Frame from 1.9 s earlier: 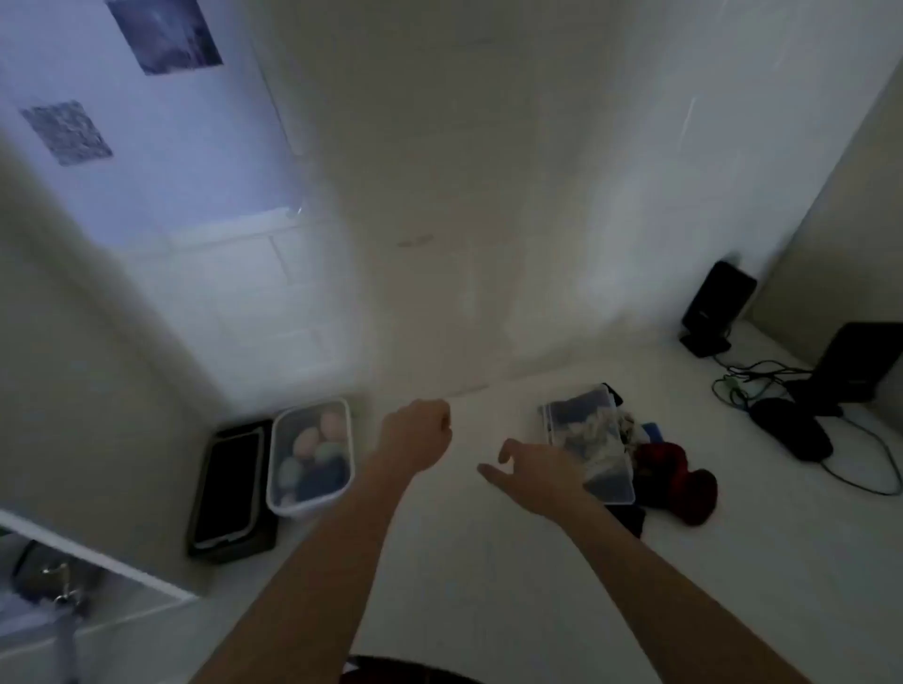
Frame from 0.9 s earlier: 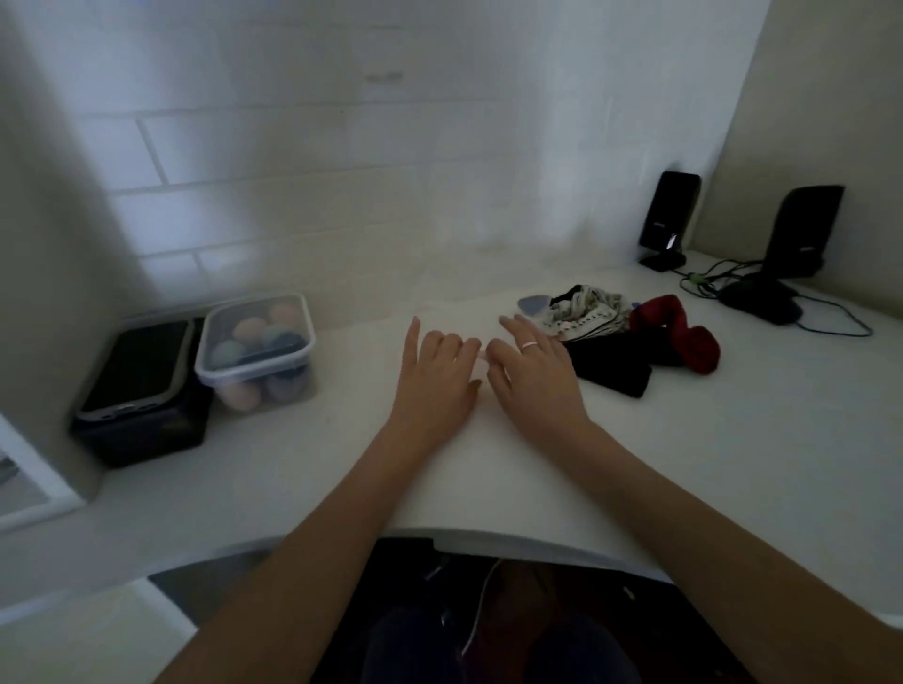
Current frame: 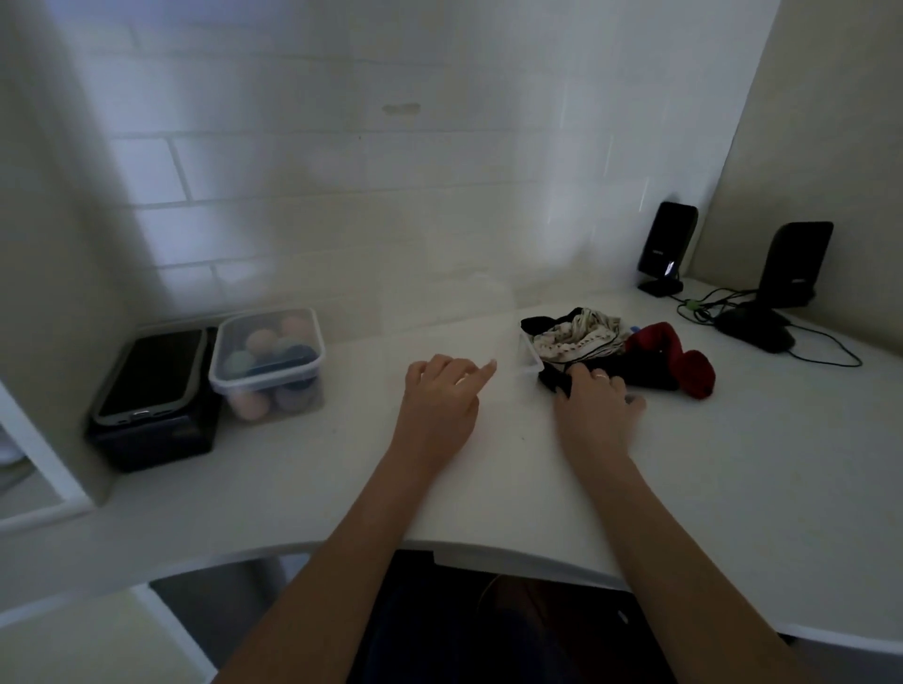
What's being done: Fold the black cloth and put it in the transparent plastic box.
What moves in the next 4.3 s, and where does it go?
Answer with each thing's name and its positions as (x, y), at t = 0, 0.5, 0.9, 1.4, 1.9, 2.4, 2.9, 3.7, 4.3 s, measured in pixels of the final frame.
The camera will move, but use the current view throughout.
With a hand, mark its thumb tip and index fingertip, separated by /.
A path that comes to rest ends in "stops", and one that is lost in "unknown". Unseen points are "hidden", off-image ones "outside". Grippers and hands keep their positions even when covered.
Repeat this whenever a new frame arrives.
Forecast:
black cloth: (567, 378) (498, 295) (449, 298) (438, 296) (432, 313) (450, 314) (453, 301) (441, 314) (440, 312)
left hand: (460, 397)/(486, 370) (497, 383)/(505, 369) (454, 312)/(451, 300) (431, 303)/(420, 307) (425, 303)/(442, 293) (462, 325)/(465, 302) (440, 294)/(464, 296) (432, 306)/(442, 306) (442, 319)/(438, 292)
right hand: (565, 382)/(576, 376) (490, 283)/(491, 278) (445, 288)/(439, 285) (440, 299)/(429, 280) (443, 313)/(422, 298) (423, 294)/(442, 283) (442, 281)/(439, 280) (447, 305)/(431, 281) (464, 308)/(431, 299)

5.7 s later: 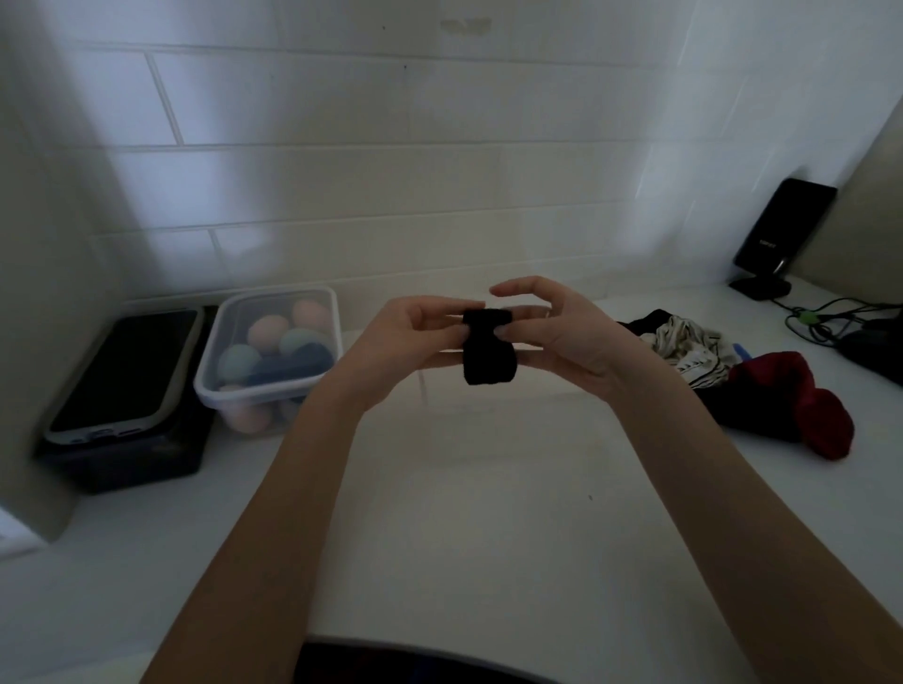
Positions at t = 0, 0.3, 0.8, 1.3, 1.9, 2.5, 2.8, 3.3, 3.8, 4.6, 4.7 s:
transparent plastic box with hinged lid: (515, 415) (515, 415) (518, 415) (516, 416) (520, 418) (519, 412) (520, 413) (526, 412) (523, 389) stops
black cloth: (488, 347) (480, 367) (446, 425) (443, 426) (448, 428) (463, 403) stops
black cloth: (642, 323) (642, 323) (642, 323) (642, 323) (642, 323) (642, 323) (614, 330) (597, 295) (526, 266) (465, 290) (465, 282)
left hand: (467, 334)/(485, 309) (460, 349)/(462, 339) (425, 371)/(447, 364) (427, 371)/(446, 369) (430, 373)/(439, 375) (426, 376)/(439, 378) (424, 368)/(440, 374) (426, 376)/(445, 378) (448, 250)/(496, 307) (454, 298)/(474, 286) (458, 296)/(473, 284)
right hand: (495, 335)/(489, 298) (481, 347)/(485, 338) (446, 400)/(456, 390) (449, 425)/(440, 398) (442, 417)/(432, 397) (564, 280)/(555, 278) (597, 340)/(587, 315) (608, 271)/(588, 259) (510, 263)/(494, 249) (473, 333)/(469, 316) (472, 321)/(475, 315)

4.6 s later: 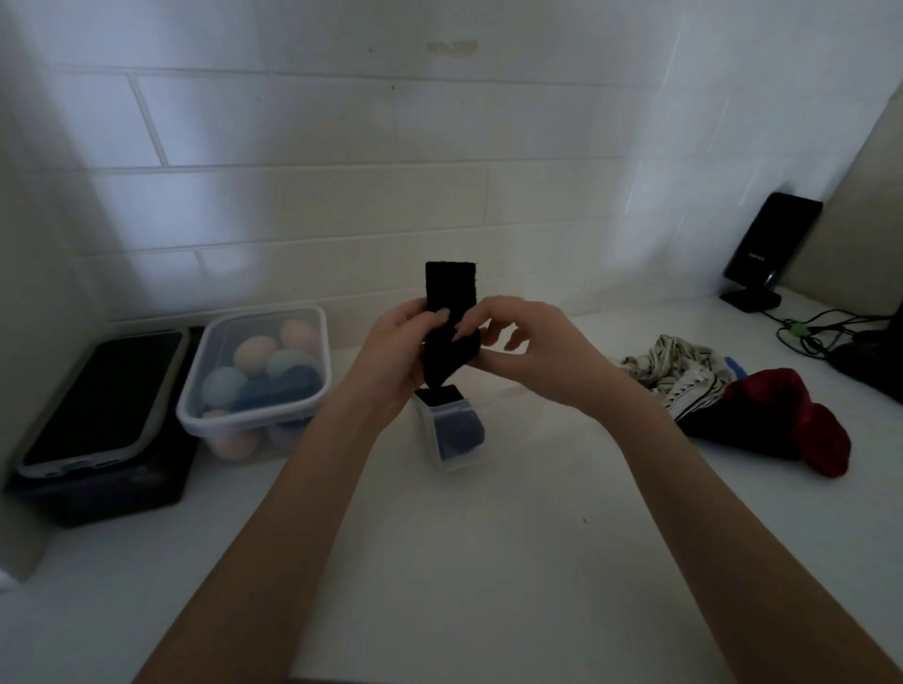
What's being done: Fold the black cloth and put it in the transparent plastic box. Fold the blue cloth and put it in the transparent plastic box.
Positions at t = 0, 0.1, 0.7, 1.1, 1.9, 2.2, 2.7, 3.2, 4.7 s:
transparent plastic box with hinged lid: (508, 410) (508, 410) (508, 410) (508, 410) (508, 410) (508, 410) (508, 410) (508, 410) (536, 449)
black cloth: (450, 322) (450, 314) (473, 325) (484, 324) (500, 374) (506, 416) (502, 437) (499, 442) (506, 458)
black cloth: (736, 424) (736, 424) (736, 424) (736, 424) (736, 424) (736, 424) (736, 424) (736, 424) (715, 434)
left hand: (444, 318)/(464, 305) (449, 316)/(463, 303) (459, 344)/(485, 314) (486, 326)/(494, 321) (483, 333)/(457, 360) (480, 381)/(457, 388) (456, 428)/(470, 421) (455, 425)/(477, 426) (508, 380)/(528, 385)
right hand: (464, 353)/(459, 336) (462, 342)/(465, 336) (489, 300)/(493, 323) (495, 298)/(507, 321) (488, 325)/(491, 340) (483, 374)/(506, 371) (491, 414)/(508, 387) (501, 447)/(478, 415) (709, 442)/(731, 412)

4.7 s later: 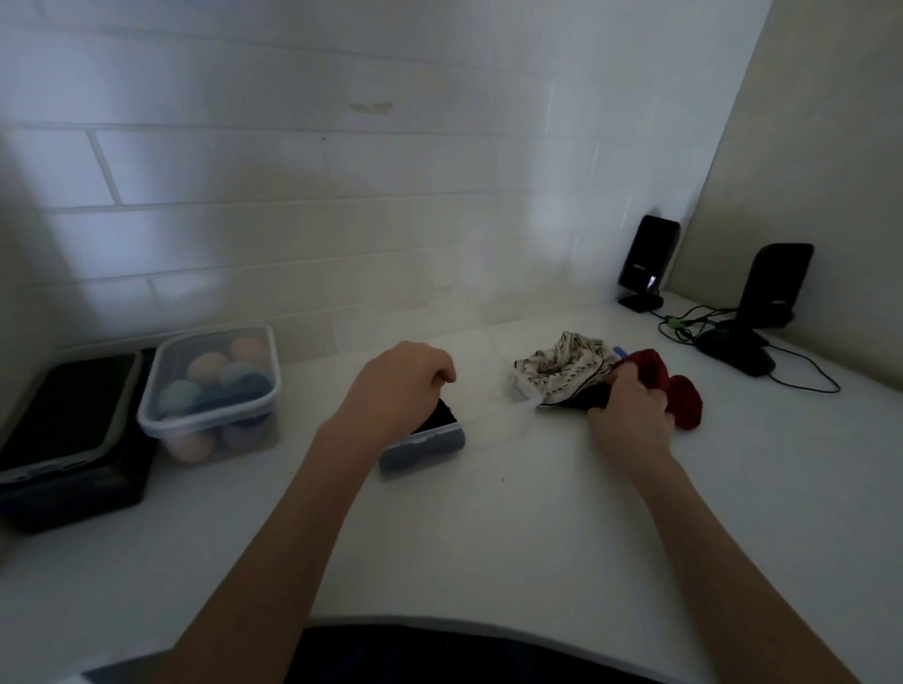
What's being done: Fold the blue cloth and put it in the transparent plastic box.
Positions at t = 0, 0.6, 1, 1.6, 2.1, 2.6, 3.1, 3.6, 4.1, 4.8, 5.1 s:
black cloth: (590, 396) (586, 383) (522, 359) (461, 320) (462, 311) (440, 325) (426, 309) (434, 307) (424, 291) (411, 302) (417, 307)
left hand: (433, 370)/(451, 374) (491, 400)/(501, 395) (513, 337)/(521, 347) (485, 338)/(486, 329) (443, 337)/(451, 339) (446, 324)/(457, 325) (421, 305)/(439, 323) (434, 319)/(447, 328) (412, 305)/(400, 318) (414, 318)/(427, 305) (416, 331)/(436, 315)
right hand: (600, 411)/(615, 386) (601, 371)/(588, 344) (518, 317)/(499, 300) (479, 286)/(462, 274) (487, 280)/(487, 278) (457, 293)/(448, 280) (427, 317)/(420, 317) (419, 293)/(425, 300) (417, 303)/(424, 295) (414, 292)/(441, 315) (417, 290)/(435, 305)

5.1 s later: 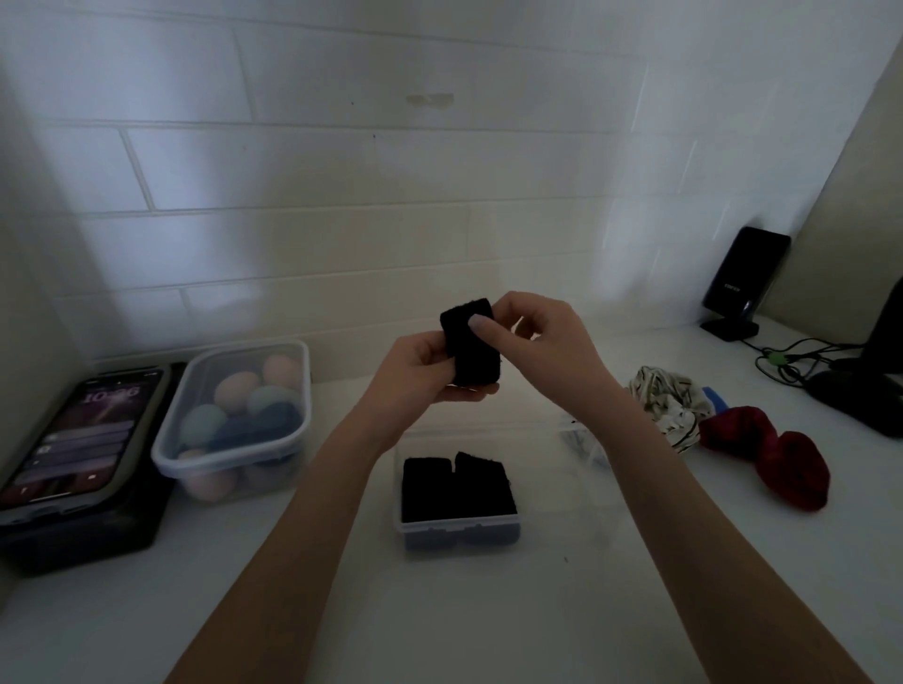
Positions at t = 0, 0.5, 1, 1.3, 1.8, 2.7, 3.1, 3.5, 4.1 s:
black cloth: (471, 343) (485, 345) (515, 373) (540, 469) (519, 491) (517, 493) (540, 494) stops
blue cloth: (715, 399) (715, 399) (715, 399) (715, 399) (715, 399) (715, 399) (715, 399) (711, 393) (668, 330)
left hand: (468, 363)/(493, 348) (473, 346)/(502, 344) (501, 351)/(505, 395) (482, 424)/(469, 434) (465, 465)/(479, 450) (468, 468)/(478, 450) (486, 421)/(501, 419) (504, 405)/(521, 417) (508, 399)/(531, 410)
right hand: (472, 318)/(493, 338) (483, 319)/(493, 299) (514, 332)/(529, 328) (535, 430)/(551, 416) (524, 480)/(506, 460) (508, 519)/(490, 472) (587, 386)/(571, 362) (721, 376)/(718, 361) (691, 308)/(688, 285)

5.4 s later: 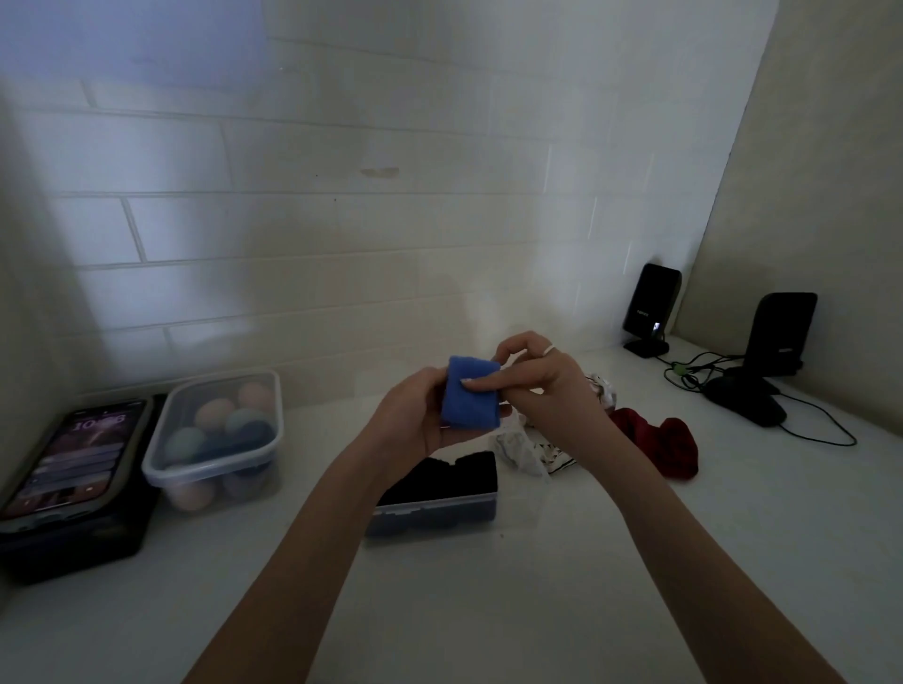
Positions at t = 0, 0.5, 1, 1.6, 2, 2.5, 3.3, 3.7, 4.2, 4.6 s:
black cloth: (477, 479) (477, 479) (477, 479) (475, 474) (485, 470) (500, 470) (482, 456) (485, 460) (480, 483) (479, 480)
blue cloth: (471, 392) (483, 404) (501, 426) (510, 460) (514, 482) (520, 498) stops
left hand: (455, 369)/(484, 374) (490, 420)/(484, 387) (499, 431)/(511, 372) (470, 460)/(478, 438) (476, 471)/(468, 460) (476, 466)/(479, 464) (486, 474)/(485, 431) (485, 484)/(470, 435) (466, 487)/(480, 474) (472, 487)/(478, 476)
right hand: (494, 384)/(470, 358) (503, 360)/(482, 386) (502, 407)/(477, 397) (505, 431)/(503, 426) (498, 452)/(502, 432) (509, 436)/(499, 420) (487, 482)/(483, 443) (493, 468)/(485, 442) (495, 487)/(484, 484) (488, 479)/(475, 464)

